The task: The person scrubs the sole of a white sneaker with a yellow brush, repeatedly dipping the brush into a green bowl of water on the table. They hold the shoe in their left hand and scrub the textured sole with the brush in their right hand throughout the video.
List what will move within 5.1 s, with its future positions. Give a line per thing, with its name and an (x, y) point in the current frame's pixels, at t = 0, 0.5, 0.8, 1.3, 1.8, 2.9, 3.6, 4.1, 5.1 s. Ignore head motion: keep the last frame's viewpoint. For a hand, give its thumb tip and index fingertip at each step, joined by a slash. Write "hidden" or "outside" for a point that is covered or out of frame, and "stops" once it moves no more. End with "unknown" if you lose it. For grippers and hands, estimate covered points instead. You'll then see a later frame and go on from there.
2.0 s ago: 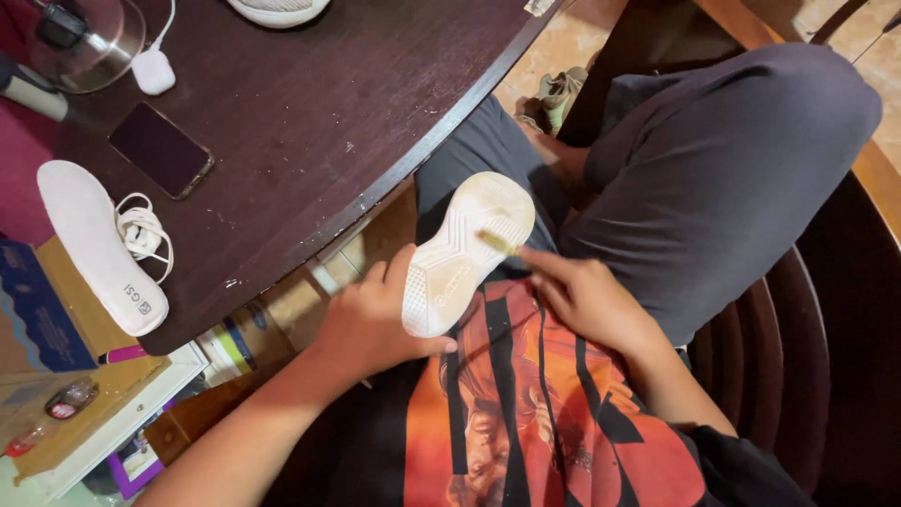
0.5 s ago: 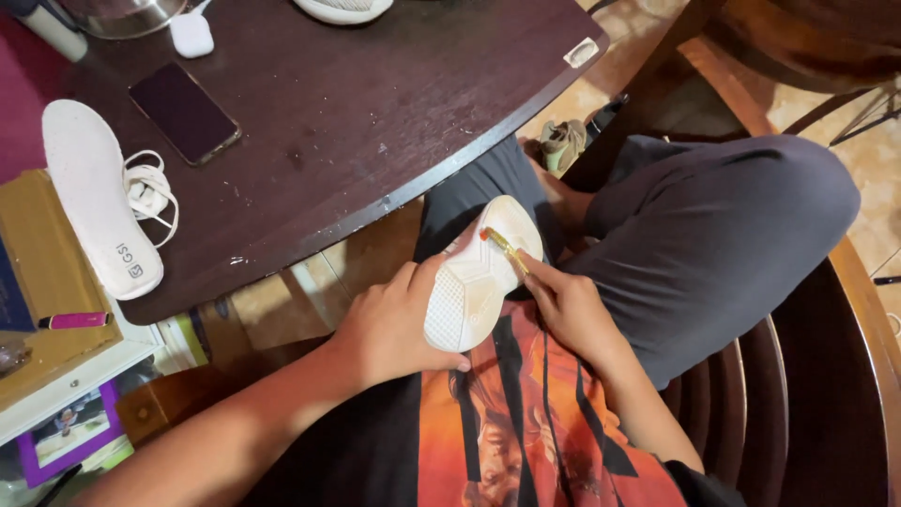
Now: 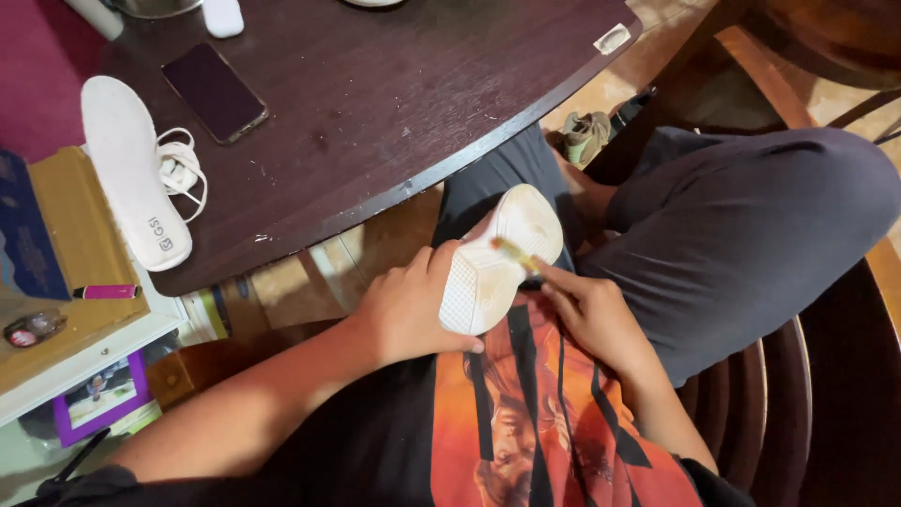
yellow toothbrush: (528, 262) (529, 264) (516, 273) (526, 266) (515, 261) (507, 274) (540, 229) (531, 243) (567, 267)
left hand: (476, 352)/(456, 245) (490, 343)/(458, 238) (495, 351)/(469, 242) (490, 352)/(468, 244) (484, 353)/(465, 245) (485, 362)/(472, 251) (487, 359)/(475, 247) (483, 359)/(476, 246) (483, 359)/(467, 246)
right hand: (547, 292)/(532, 269) (556, 303)/(537, 278) (537, 300)/(529, 294) (542, 288)/(532, 283) (529, 285)/(520, 276) (523, 297)/(508, 278) (557, 259)/(547, 240) (554, 265)/(542, 254) (584, 279)/(562, 251)

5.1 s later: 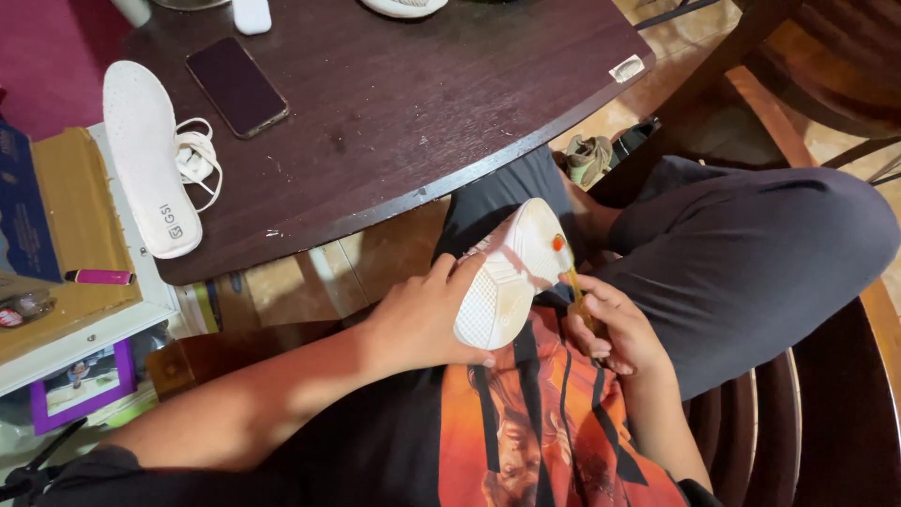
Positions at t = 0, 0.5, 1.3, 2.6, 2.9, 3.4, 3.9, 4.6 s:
white sneaker: (510, 273) (509, 254) (496, 229) (503, 254) (515, 262) (525, 262) (520, 256) (513, 256)
yellow toothbrush: (574, 286) (601, 127) outside outside (644, 24) (555, 261) (536, 273) (561, 285)
left hand: (492, 370)/(480, 257) (480, 347)/(480, 235) (440, 259)/(453, 240) (446, 304)/(465, 241) (487, 340)/(487, 235) (506, 352)/(488, 238) (503, 336)/(475, 238) (492, 334)/(458, 249)
right hand: (590, 298)/(571, 270) (663, 189)/(622, 138) outside outside (669, 72)/(674, 122) (578, 296)/(565, 268) (574, 326)/(550, 295) (603, 335)/(574, 302)

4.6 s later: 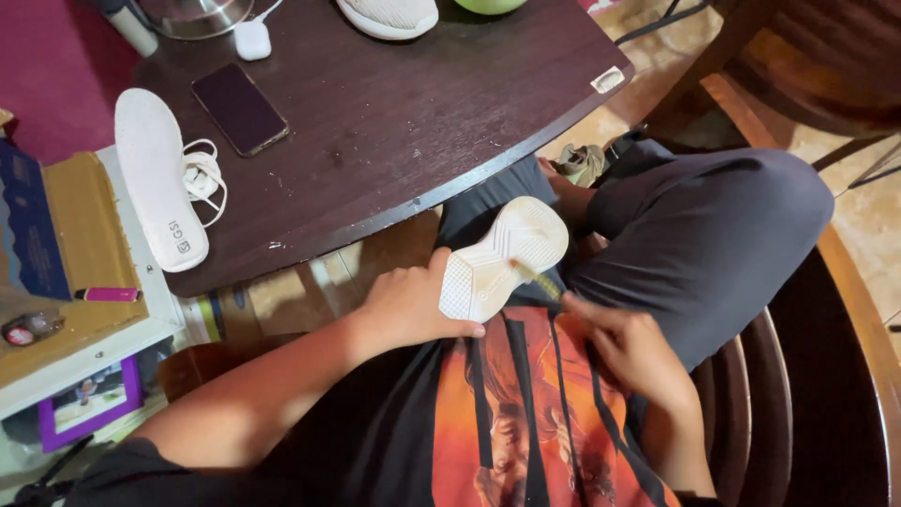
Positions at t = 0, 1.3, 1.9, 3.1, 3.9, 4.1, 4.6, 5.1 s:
yellow toothbrush: (548, 287) (527, 305) (530, 278) (513, 289) (552, 271) (550, 281) (545, 282) (549, 273)
left hand: (482, 335)/(448, 256) (471, 347)/(447, 261) (473, 340)/(450, 258) (475, 335)/(456, 252) (476, 337)/(458, 253) (480, 332)/(449, 252) (485, 333)/(464, 237) (463, 326)/(442, 248)
right hand: (590, 334)/(561, 303) (579, 350)/(562, 351) (561, 309)/(537, 295) (545, 311)/(523, 296) (584, 307)/(561, 287) (593, 323)/(562, 292) (580, 319)/(557, 297) (587, 312)/(561, 283)

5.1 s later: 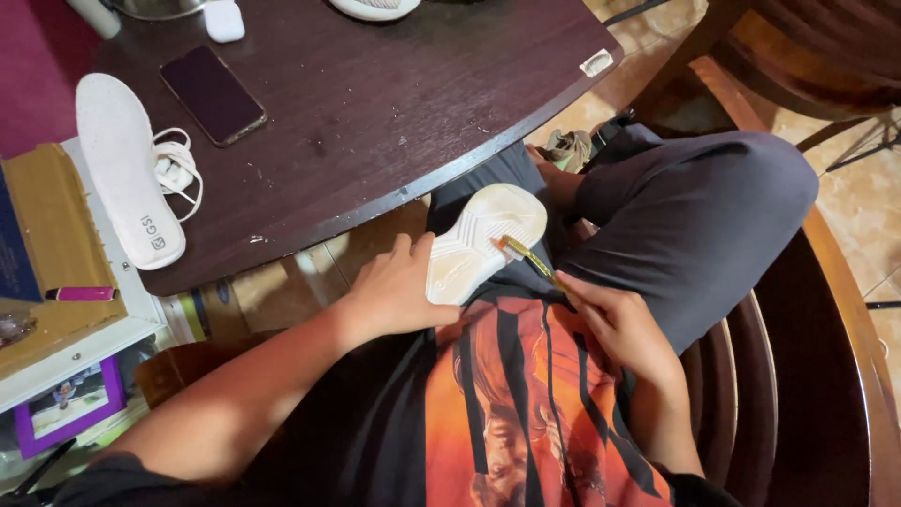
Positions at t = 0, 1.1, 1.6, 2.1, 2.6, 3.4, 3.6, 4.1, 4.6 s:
white sneaker: (481, 242) (460, 186) (461, 184) (462, 179) stops
yellow toothbrush: (539, 263) (518, 212) (507, 220) (513, 221) (521, 211) (516, 206) (513, 216) (511, 218) (514, 223)
left hand: (453, 319)/(430, 239) (425, 296)/(399, 183) (425, 293)/(399, 180) (431, 289)/(401, 178) (431, 291)/(401, 179) (439, 267)/(451, 197) (434, 285)/(451, 208) (453, 275)/(473, 233) (437, 265)/(467, 237)
right hand: (578, 301)/(552, 273) (536, 260)/(523, 229) (531, 261)/(511, 232) (539, 260)/(525, 235) (542, 251)/(531, 225) (533, 241)/(523, 214) (533, 258)/(521, 227) (524, 262)/(518, 234) (530, 265)/(521, 241)

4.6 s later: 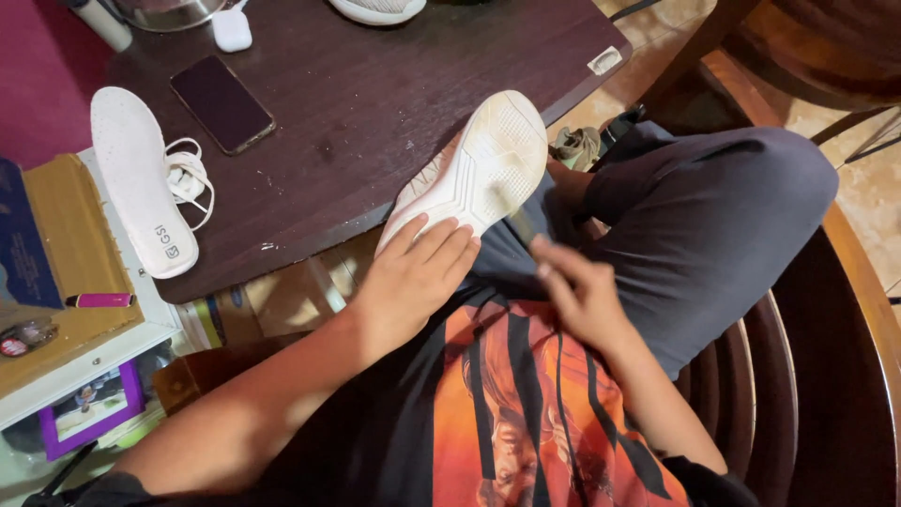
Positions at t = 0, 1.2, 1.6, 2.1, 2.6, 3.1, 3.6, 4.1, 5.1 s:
white sneaker: (470, 180) (467, 181) (467, 179) (457, 179) (452, 171) (457, 174) stops
yellow toothbrush: (522, 225) (507, 188) (514, 242) (523, 220) (478, 182) (481, 186) (473, 175) (471, 175) (463, 171)
left hand: (446, 269)/(475, 241) (460, 283)/(472, 238) (444, 275)/(471, 237) (434, 268)/(464, 228) (447, 234)/(462, 211) (447, 237)/(466, 215) (453, 239)/(472, 217) (456, 241)/(471, 224) (462, 244)/(477, 226)
right hand: (540, 267)/(530, 243) (535, 234)/(520, 204) (548, 292)/(531, 260) (552, 274)/(540, 243) (507, 226)/(492, 197) (511, 232)/(499, 205) (504, 223)/(490, 195) (500, 221)/(487, 195) (492, 216)/(481, 189)

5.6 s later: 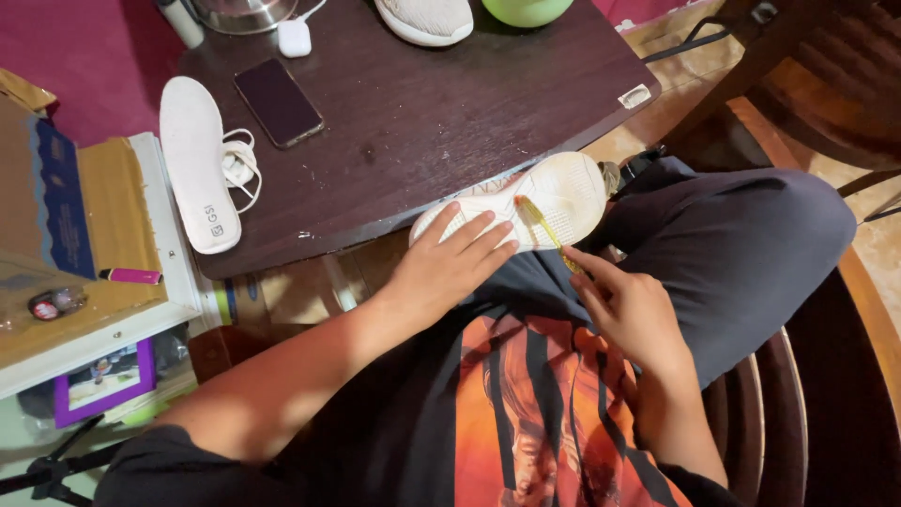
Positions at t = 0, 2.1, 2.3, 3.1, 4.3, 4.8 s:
white sneaker: (514, 210) (491, 188) (490, 187) (497, 180) stops
yellow toothbrush: (550, 234) hidden hidden (542, 229) (569, 213) (559, 218)
left hand: (494, 255)/(513, 240) (481, 221)/(491, 201) (480, 220)/(490, 203) (475, 229)/(495, 201) (469, 227)/(497, 200) (467, 225)/(497, 198)

